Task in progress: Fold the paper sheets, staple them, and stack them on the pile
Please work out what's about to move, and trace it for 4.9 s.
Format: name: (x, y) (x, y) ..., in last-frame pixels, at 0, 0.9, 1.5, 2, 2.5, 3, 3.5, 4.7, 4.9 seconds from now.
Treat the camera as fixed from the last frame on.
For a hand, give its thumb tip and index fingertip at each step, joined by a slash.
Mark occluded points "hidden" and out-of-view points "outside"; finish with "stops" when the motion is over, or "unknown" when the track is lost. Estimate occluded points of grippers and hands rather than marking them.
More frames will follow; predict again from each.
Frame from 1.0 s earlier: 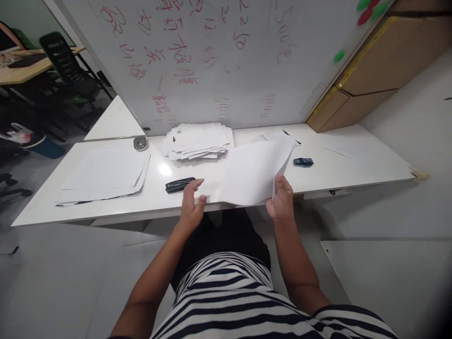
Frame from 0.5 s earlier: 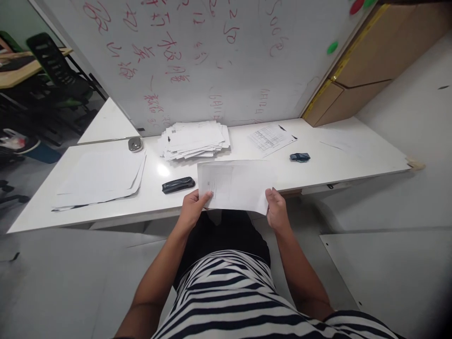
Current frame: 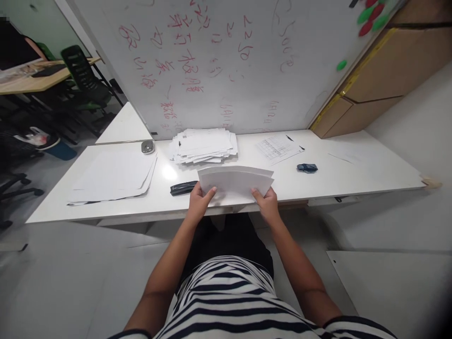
plain-backed white paper sheets: (235, 184) (237, 188) (236, 204) (222, 204) (215, 200) (217, 202) (244, 187) (205, 140) (205, 141)
left hand: (215, 187)/(212, 180) (215, 194)/(216, 197) (196, 188)/(190, 179) (194, 190)/(192, 184) (199, 167)/(195, 178) (202, 175)/(199, 181) (180, 177)/(181, 182) (188, 183)/(187, 186) (188, 181)/(186, 185)
right hand: (254, 187)/(255, 182) (253, 196)/(254, 191) (255, 210)/(253, 206) (240, 204)/(239, 201) (235, 205)/(232, 201) (234, 206)/(233, 203) (264, 193)/(270, 204) (223, 136)/(228, 126) (253, 149)/(260, 142)

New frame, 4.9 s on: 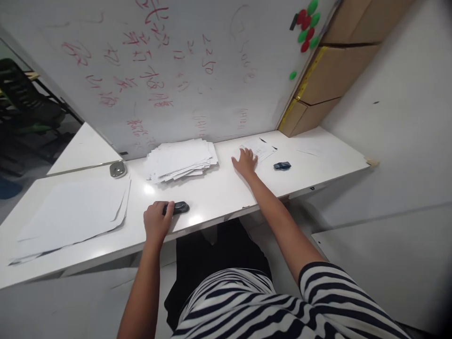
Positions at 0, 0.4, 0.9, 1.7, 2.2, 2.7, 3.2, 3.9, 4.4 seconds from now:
white sheets with printed table and form: (257, 150) (251, 151) (251, 153) (223, 202) (225, 191) (221, 204) (220, 200) (225, 215) (219, 217)
left hand: (172, 203)/(170, 207) (172, 203)/(170, 206) (172, 203)/(171, 207) (198, 208)/(200, 202) (194, 209)/(190, 212) (204, 210)/(202, 204) (202, 207)/(199, 204) (175, 204)/(173, 209) (176, 204)/(172, 211)
right hand: (233, 158)/(238, 151) (239, 162)/(240, 162) (243, 161)/(244, 162) (249, 191)/(242, 197) (249, 192)/(247, 193) (238, 195)/(238, 189) (235, 204)/(233, 200) (241, 217)/(239, 213) (234, 218)/(234, 214)

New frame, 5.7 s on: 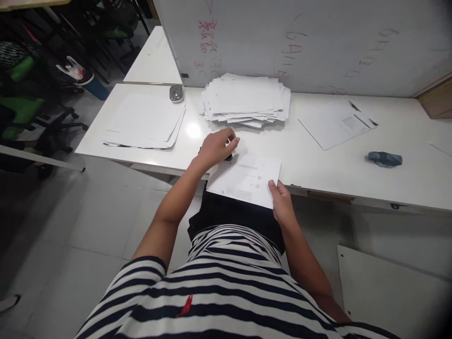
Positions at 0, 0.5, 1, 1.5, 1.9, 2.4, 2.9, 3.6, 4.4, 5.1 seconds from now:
white sheets with printed table and form: (244, 176) (244, 173) (285, 172) (290, 180) (260, 134) (245, 93) stops
folded white printed sheet: hidden hidden hidden hidden hidden hidden (351, 116) (346, 120) (276, 150) (282, 177)
left hand: (238, 140)/(234, 143) (239, 133)/(238, 130) (215, 145)/(212, 150) (216, 145)/(212, 150) (216, 144)/(212, 151) (214, 145)/(210, 151) (214, 144)/(209, 151) (213, 142)/(211, 148) (288, 184)/(284, 186) (302, 188)/(285, 194)
right hand: (270, 182)/(265, 176) (261, 183)/(264, 177) (310, 178)/(305, 176) (316, 189)/(313, 184) (294, 137)/(291, 133) (304, 104)/(327, 95) (316, 126)/(326, 121) (339, 120)/(335, 119) (258, 195)/(289, 177) (295, 200)/(284, 190)

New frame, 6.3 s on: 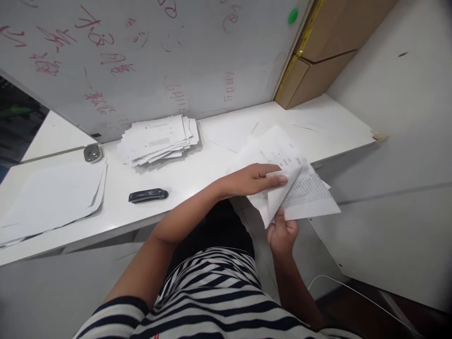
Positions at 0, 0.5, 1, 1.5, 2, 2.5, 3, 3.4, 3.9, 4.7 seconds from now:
folded white printed sheet: (270, 168) (247, 151) (251, 170) (237, 184) (221, 178) (219, 185) (212, 218) (199, 207) (201, 199) (191, 205)
white sheets with dense printed text: (309, 193) (324, 193) (287, 183) (266, 197) (265, 126) (231, 138) stops
left hand: (289, 184)/(278, 194) (230, 131)/(222, 139) (251, 153)/(252, 167) (215, 180)/(210, 169) (206, 195)/(200, 181) (193, 208)/(196, 197) (176, 202)/(181, 212) (160, 200)/(161, 192) (151, 197)/(146, 191) (155, 198)/(148, 192)
right hand: (277, 209)/(272, 200) (324, 219)/(325, 213) (282, 199)/(286, 192) (267, 203)/(265, 201) (283, 138)/(276, 145) (231, 147)/(237, 132) (238, 208)/(241, 200) (224, 211)/(225, 213) (222, 209)/(221, 209) (212, 214)/(211, 214)

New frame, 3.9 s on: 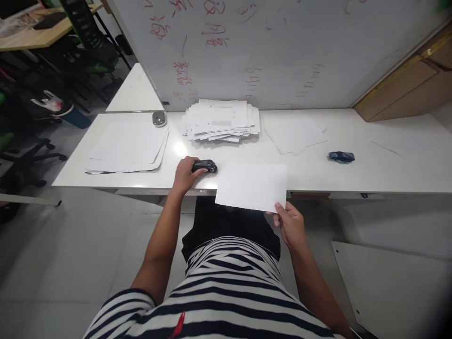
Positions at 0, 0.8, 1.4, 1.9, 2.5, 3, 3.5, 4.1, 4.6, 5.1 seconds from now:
folded white printed sheet: (251, 186) (241, 188) (234, 187) (234, 187) (305, 151) (253, 185) (253, 184) (236, 88) (229, 115) (229, 115)
left hand: (205, 168)/(201, 162) (207, 171)/(202, 164) (216, 147)/(211, 157) (221, 152)/(212, 160) (208, 158)/(204, 168) stops
right hand: (276, 203)/(271, 203) (264, 204)/(260, 204) (266, 198)/(259, 207) (258, 200)/(253, 202) (324, 195)/(324, 181) (270, 212)/(262, 200) (270, 210)/(263, 198) (249, 94)/(248, 100) (264, 133)/(270, 126) (282, 138)/(284, 135)

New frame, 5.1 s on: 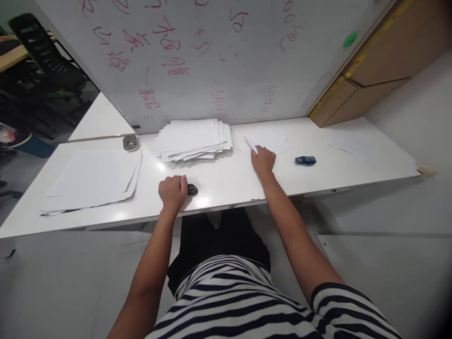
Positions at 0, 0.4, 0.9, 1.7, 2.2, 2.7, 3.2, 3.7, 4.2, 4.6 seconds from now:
white sheets with dense printed text: (267, 144) (267, 146) (263, 156) (245, 184) (245, 186) (257, 198) (302, 210) (298, 201) (233, 180) (238, 173)
white sheet with sparse printed table: hidden hidden hidden hidden hidden (239, 160) (265, 138) (259, 146) stops
left hand: (183, 177)/(182, 188) (184, 177)/(183, 188) (192, 178)/(190, 183) (219, 175)/(215, 173) (210, 172)/(215, 181) (232, 169)/(219, 175) (237, 130)/(229, 142) (255, 155)/(245, 145) (212, 189)/(201, 158) (212, 182)/(209, 175)
right hand: (254, 151)/(255, 147) (247, 154)/(255, 148) (259, 152)/(261, 153) (275, 177)/(269, 169) (270, 178)/(266, 174) (276, 208)/(274, 203) (316, 226)/(318, 221) (319, 223)/(318, 216) (268, 178)/(266, 173) (259, 168)/(262, 164)

